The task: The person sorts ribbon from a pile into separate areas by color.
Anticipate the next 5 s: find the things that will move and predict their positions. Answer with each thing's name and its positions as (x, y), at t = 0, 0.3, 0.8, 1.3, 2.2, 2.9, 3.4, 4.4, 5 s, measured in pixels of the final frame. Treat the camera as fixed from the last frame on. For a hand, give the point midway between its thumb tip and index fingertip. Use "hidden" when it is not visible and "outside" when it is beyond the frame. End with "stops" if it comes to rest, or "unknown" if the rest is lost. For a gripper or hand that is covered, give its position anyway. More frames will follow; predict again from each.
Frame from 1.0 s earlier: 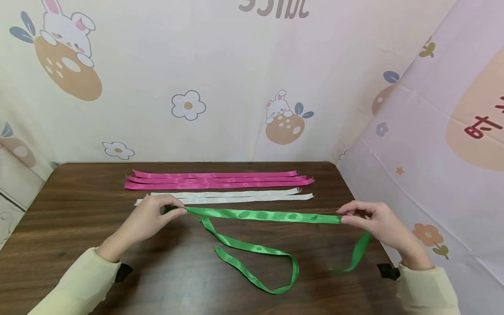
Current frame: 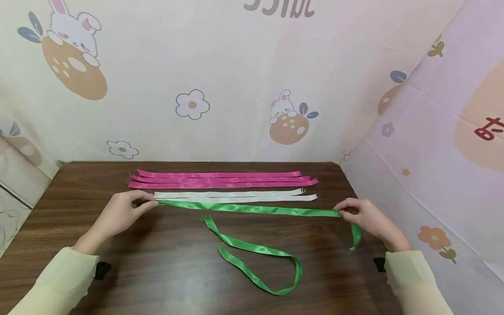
green satin ribbon: (257, 209) (248, 207) (237, 205) (233, 207) (229, 212) stops
left hand: (162, 205) (155, 204) (148, 204) (147, 208) (138, 212) (134, 211) (134, 211) (128, 212) (124, 212)
right hand: (347, 214) (345, 209) (339, 205) (336, 208) stops

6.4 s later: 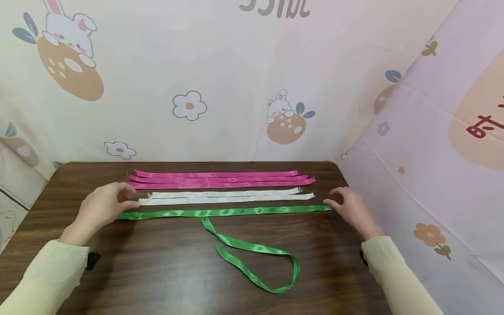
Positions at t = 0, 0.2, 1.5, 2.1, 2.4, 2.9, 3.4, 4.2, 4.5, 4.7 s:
green satin ribbon: (296, 263) (296, 263) (296, 263) (297, 268) (296, 270) (295, 271) (294, 271) stops
left hand: (143, 201) (154, 205) (211, 230) (220, 236) (219, 239) (217, 242) (222, 237) (233, 240) stops
right hand: (337, 199) (334, 203) (297, 242) (288, 254) (287, 257) (287, 256) (277, 252) (248, 253) stops

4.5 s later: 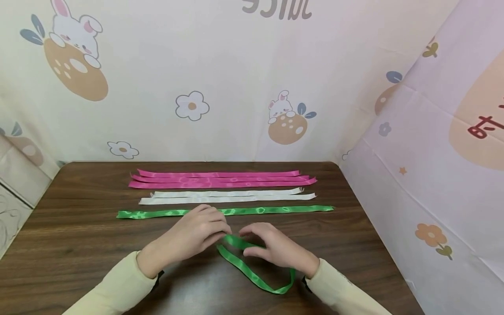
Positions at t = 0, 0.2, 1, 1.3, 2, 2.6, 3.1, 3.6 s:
green satin ribbon: (293, 273) (293, 273) (283, 262) (271, 246) (245, 230) (232, 222) stops
left hand: (235, 238) (235, 238) (203, 220) (187, 215) (154, 208) (150, 215) (153, 220) (154, 222)
right hand: (248, 247) (247, 250) (275, 254) (286, 253) (307, 245) (321, 222) (324, 214) (325, 214)

